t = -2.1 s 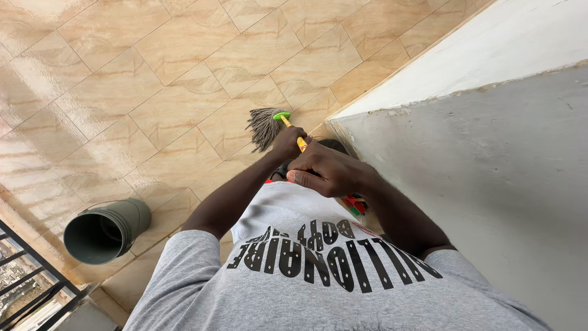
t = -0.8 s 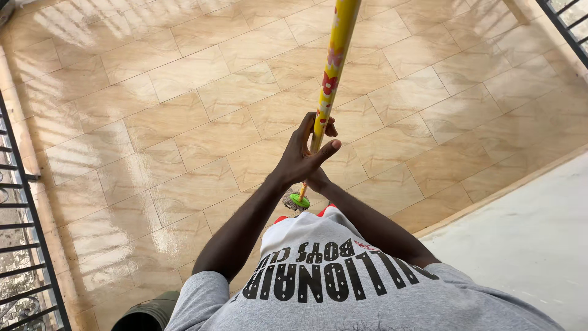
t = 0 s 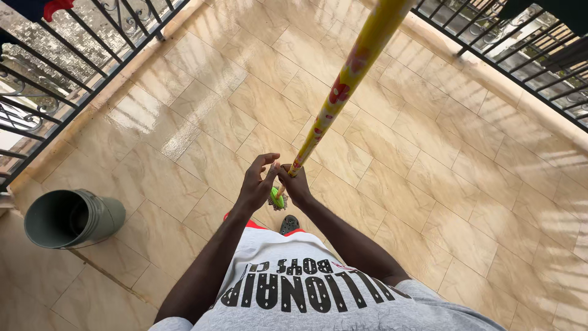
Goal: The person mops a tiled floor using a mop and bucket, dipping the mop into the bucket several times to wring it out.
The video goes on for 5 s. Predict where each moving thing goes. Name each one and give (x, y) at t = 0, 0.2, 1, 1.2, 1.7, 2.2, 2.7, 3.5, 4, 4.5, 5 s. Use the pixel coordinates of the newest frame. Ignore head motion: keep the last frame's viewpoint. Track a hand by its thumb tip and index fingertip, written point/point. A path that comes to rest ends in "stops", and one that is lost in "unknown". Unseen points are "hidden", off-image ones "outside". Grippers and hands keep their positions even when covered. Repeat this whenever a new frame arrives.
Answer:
string mop with yellow floral handle: (294, 171) (272, 146) (120, 61) (77, 42) outside outside outside outside outside outside outside
left hand: (277, 164)/(277, 156) (254, 143)/(254, 136) (119, 80)/(114, 81) (85, 61)/(79, 67) (5, 72)/outside outside outside outside outside outside outside
right hand: (277, 166)/(281, 178) (255, 144)/(263, 157) (99, 67)/(117, 69) (57, 57)/(77, 53) outside outside outside outside outside outside outside

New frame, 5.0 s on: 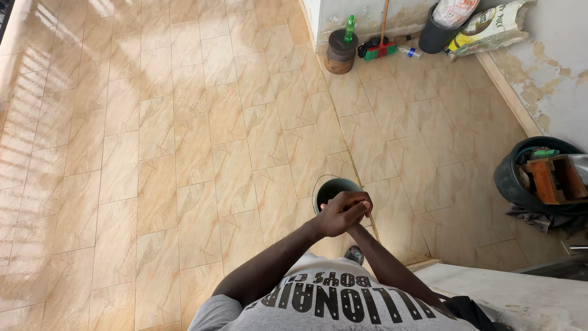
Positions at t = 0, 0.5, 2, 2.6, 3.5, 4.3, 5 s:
string mop with yellow floral handle: (345, 204) (371, 202) (364, 200) (369, 199) (374, 199) (372, 193) (384, 180)
left hand: (368, 204)/(365, 217) (445, 204)/(458, 208) (401, 201)/(390, 206) (411, 191)/(408, 208) (407, 186)/(421, 192) (413, 180)/(419, 191) (413, 152)/(417, 162)
right hand: (324, 204)/(318, 203) (359, 207)/(351, 207) (343, 200)/(349, 203) (367, 181)/(349, 186) (349, 192)/(339, 187) (354, 175)/(349, 175) (360, 181)/(354, 180)

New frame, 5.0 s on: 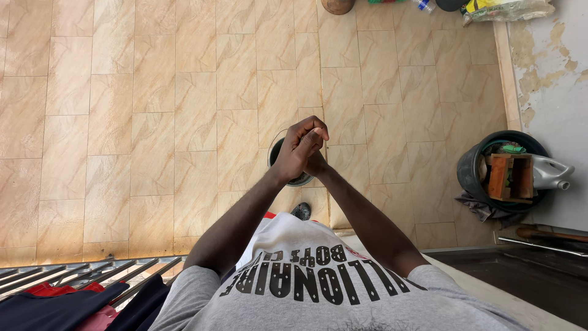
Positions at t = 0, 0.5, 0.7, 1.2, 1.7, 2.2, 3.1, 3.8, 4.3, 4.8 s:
string mop with yellow floral handle: (301, 149) (281, 134) (274, 117) (274, 77) (306, 103) (298, 130) (289, 130) (294, 136) (281, 124) (286, 99)
left hand: (319, 126)/(324, 138) (284, 93)/(286, 114) (271, 67)/(275, 88) (255, 22)/(272, 47) (306, 54)/(312, 78) (315, 90)/(306, 84) (285, 124)/(277, 107) (283, 115)/(288, 113) (247, 103)/(264, 111) (272, 61)/(285, 71)
right hand: (287, 144)/(284, 141) (275, 130)/(276, 123) (271, 115)/(269, 109) (260, 92)/(258, 85) (296, 129)/(299, 125) (294, 147)/(291, 147) (274, 138)/(283, 137) (279, 152)/(267, 145) (291, 149)/(288, 144) (293, 129)/(286, 128)

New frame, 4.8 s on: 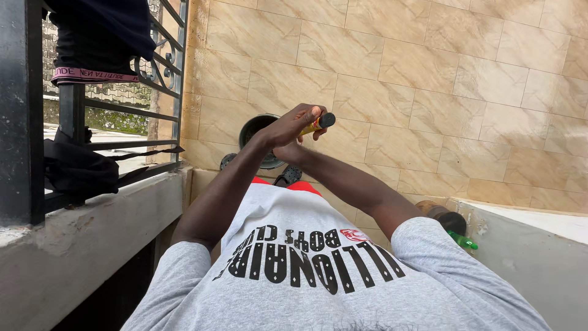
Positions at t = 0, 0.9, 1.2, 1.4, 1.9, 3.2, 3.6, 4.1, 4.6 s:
string mop with yellow floral handle: (300, 133) (312, 182) (271, 149) (269, 147) (272, 198) (260, 189) (271, 202) (277, 204) (267, 196)
left hand: (320, 113)/(317, 131) (253, 137)/(260, 141) (258, 147)/(261, 149) (257, 150)/(259, 151) (254, 151)/(256, 154) (254, 141)/(272, 148) (276, 157)/(278, 161) (276, 157)/(269, 160) (262, 140)/(277, 149)
right hand: (277, 140)/(280, 134) (273, 152)/(276, 148) (269, 160)/(276, 152) (264, 156)/(271, 149) (264, 146)/(265, 150) (282, 131)/(273, 125) (263, 139)/(264, 141) (266, 140)/(268, 139) (266, 141)/(257, 142)

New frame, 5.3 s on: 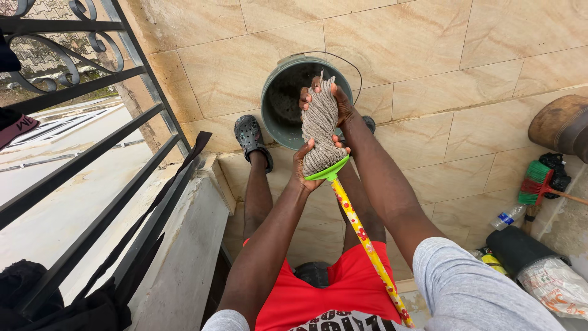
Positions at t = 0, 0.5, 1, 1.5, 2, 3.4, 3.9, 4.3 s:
string mop with yellow floral handle: (349, 210) (356, 208) (360, 201) (358, 202) (353, 197) (359, 136) (466, 236) outside
left hand: (304, 136)/(331, 135) (333, 137)/(335, 136) (337, 130)/(326, 126) (316, 119)/(322, 116) (325, 126)/(308, 117) (298, 113)/(291, 95) (579, 242)/(580, 185) outside
right hand: (342, 83)/(322, 87) (301, 123)/(300, 115) (300, 100)/(303, 100) (285, 94)/(293, 94) (296, 95)/(298, 98) (347, 139)/(350, 135) (391, 170)/(399, 159) (451, 182)/(455, 166)

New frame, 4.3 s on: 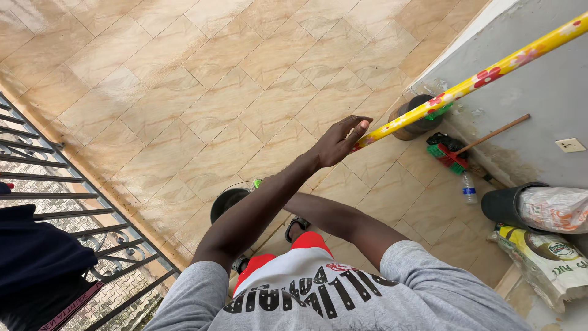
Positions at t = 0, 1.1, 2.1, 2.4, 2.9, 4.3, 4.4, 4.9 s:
string mop with yellow floral handle: (360, 143) (326, 92) outside outside outside outside outside outside
left hand: (365, 124)/(370, 123) (324, 93)/(331, 106) (225, 11)/(212, 17) outside outside outside outside outside
right hand: (269, 192)/(272, 187) (356, 70)/(358, 54) outside outside outside outside outside outside

